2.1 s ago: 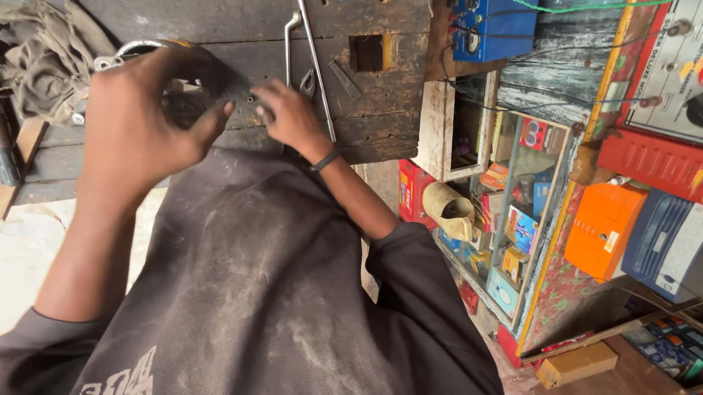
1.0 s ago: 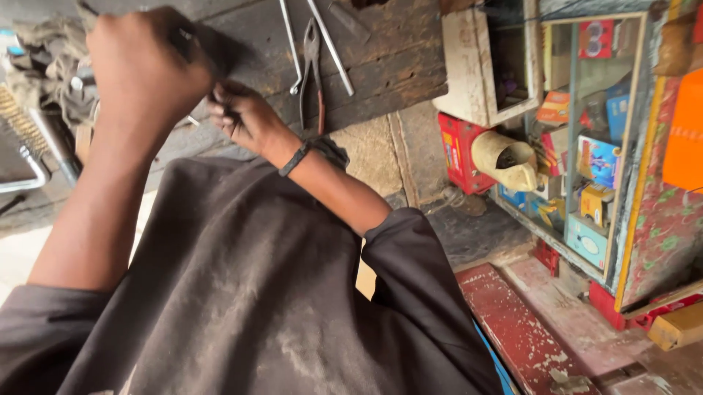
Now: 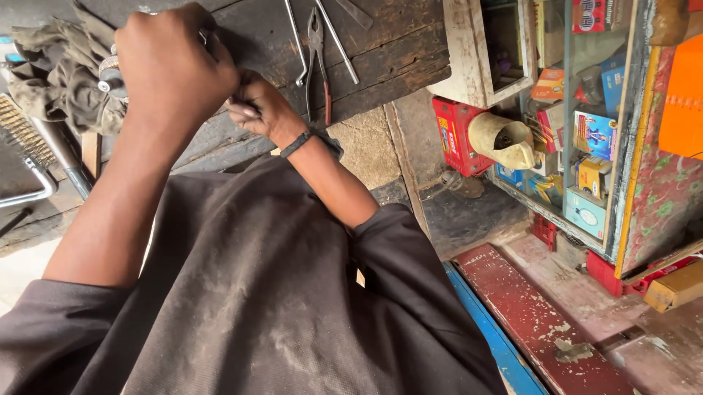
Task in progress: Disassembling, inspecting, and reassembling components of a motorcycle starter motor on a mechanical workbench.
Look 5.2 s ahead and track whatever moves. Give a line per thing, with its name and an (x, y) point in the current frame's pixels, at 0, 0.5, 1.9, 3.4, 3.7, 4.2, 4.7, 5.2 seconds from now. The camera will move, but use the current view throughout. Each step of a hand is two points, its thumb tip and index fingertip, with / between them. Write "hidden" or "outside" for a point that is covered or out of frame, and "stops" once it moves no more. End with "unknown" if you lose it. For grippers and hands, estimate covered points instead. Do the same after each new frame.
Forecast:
starter motor assembly with solenoid: (123, 79) (122, 73) (119, 67) (99, 65) (100, 64) (98, 69) (91, 62) (96, 67)
left hand: (205, 40)/(210, 28) (205, 33)/(205, 18) (192, 32)/(198, 24) (187, 36)/(182, 25) (197, 39)/(188, 26) (200, 49)/(175, 50) (196, 45)/(176, 45) (204, 45)/(180, 44)
right hand: (229, 93)/(232, 93) (233, 85)/(218, 91) (230, 73)/(225, 85) (217, 81)/(208, 83) (222, 76)/(219, 92) (222, 79)/(222, 102) (217, 68)/(210, 93) (222, 75)/(208, 102)

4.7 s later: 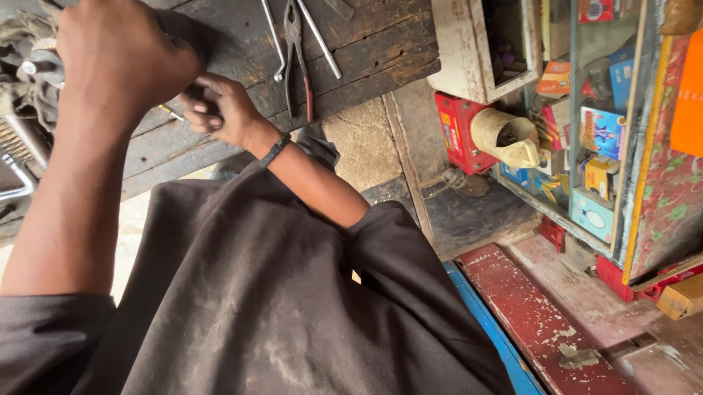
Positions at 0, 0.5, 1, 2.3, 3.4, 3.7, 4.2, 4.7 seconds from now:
starter motor assembly with solenoid: (55, 66) (60, 71) (62, 71) (49, 61) (45, 60) (50, 61) (57, 60) (49, 50)
left hand: (166, 46)/(145, 46) (174, 46)/(150, 46) (169, 52)/(147, 47) (153, 43)/(147, 40) (144, 47)/(140, 45) (161, 43)/(146, 44) (160, 38)/(141, 43) (151, 35)/(149, 32)
right hand: (197, 69)/(191, 94) (202, 76)/(189, 104) (201, 73)/(185, 102) (198, 67)/(181, 95) (197, 70)/(185, 94) (198, 71)/(193, 80) (228, 77)/(194, 91) (233, 66)/(188, 77)

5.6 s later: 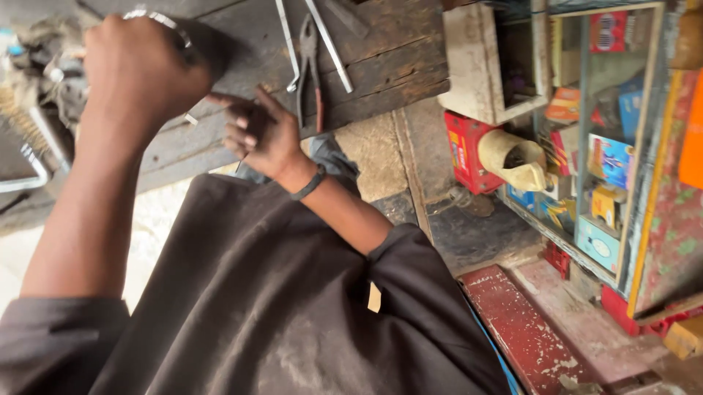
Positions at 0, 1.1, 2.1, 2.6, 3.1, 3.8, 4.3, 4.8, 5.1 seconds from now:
starter motor assembly with solenoid: (77, 75) (71, 84) (109, 88) (114, 86) (126, 88) (125, 91) (112, 94) (105, 91) (104, 88)
left hand: (189, 46)/(165, 55) (188, 72)/(169, 69) (204, 93)/(184, 84) (199, 87)/(172, 77) (196, 96)/(182, 87) (199, 98)/(180, 90) (188, 99)/(177, 98) (185, 93)/(171, 92) (199, 98)/(175, 98)
right hand: (258, 85)/(210, 97) (208, 91)/(212, 103) (216, 97)/(237, 115) (215, 64)/(201, 63) (209, 74)/(197, 69) (212, 78)/(201, 70) (203, 83)/(196, 74) (206, 76)/(188, 62) (199, 86)/(190, 73)

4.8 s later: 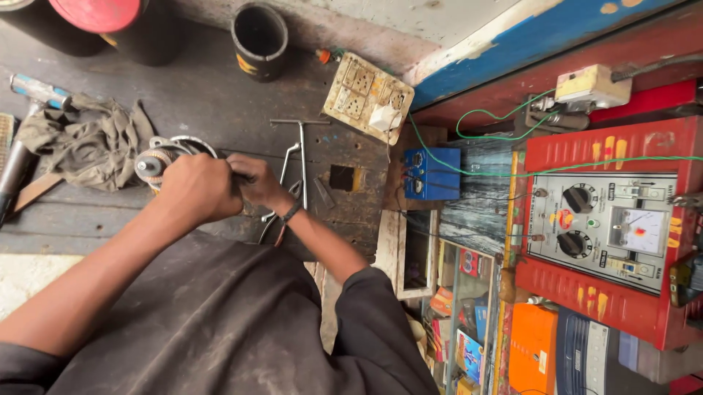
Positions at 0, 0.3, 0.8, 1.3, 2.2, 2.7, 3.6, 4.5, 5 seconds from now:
starter motor assembly with solenoid: (163, 167) (165, 165) (163, 166) (174, 173) (185, 192) (186, 198) (182, 177) (189, 176) (184, 175)
left hand: (226, 191)/(214, 186) (232, 196)/(214, 190) (219, 202)/(213, 190) (131, 177)/(90, 135) (170, 176)/(201, 173) (170, 203)/(201, 195) (167, 198)/(142, 158) (180, 186)/(162, 135) (182, 171)/(182, 133)
right hand: (231, 181)/(226, 170) (224, 186)/(224, 176) (220, 196)/(216, 185) (181, 209)/(200, 175) (158, 187)/(205, 184) (175, 178)/(209, 187) (198, 166)/(209, 173) (232, 154)/(226, 185) (227, 155)/(218, 183)

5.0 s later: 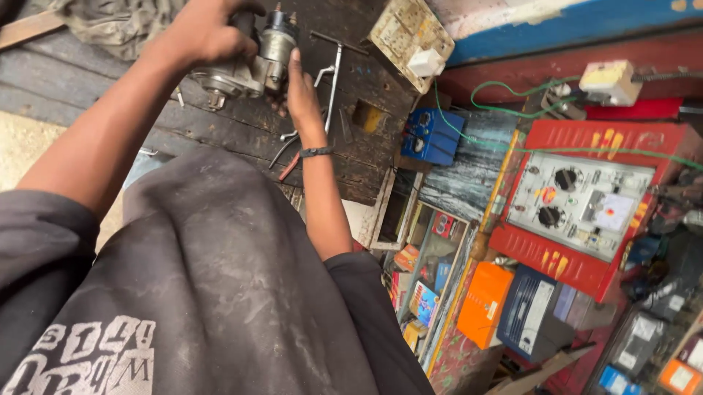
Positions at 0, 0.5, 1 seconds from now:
left hand: (251, 54)/(257, 11) (253, 53)/(249, 17) (235, 47)/(240, 5)
right hand: (298, 53)/(270, 83) (269, 72)/(262, 81) (261, 62)/(263, 84)

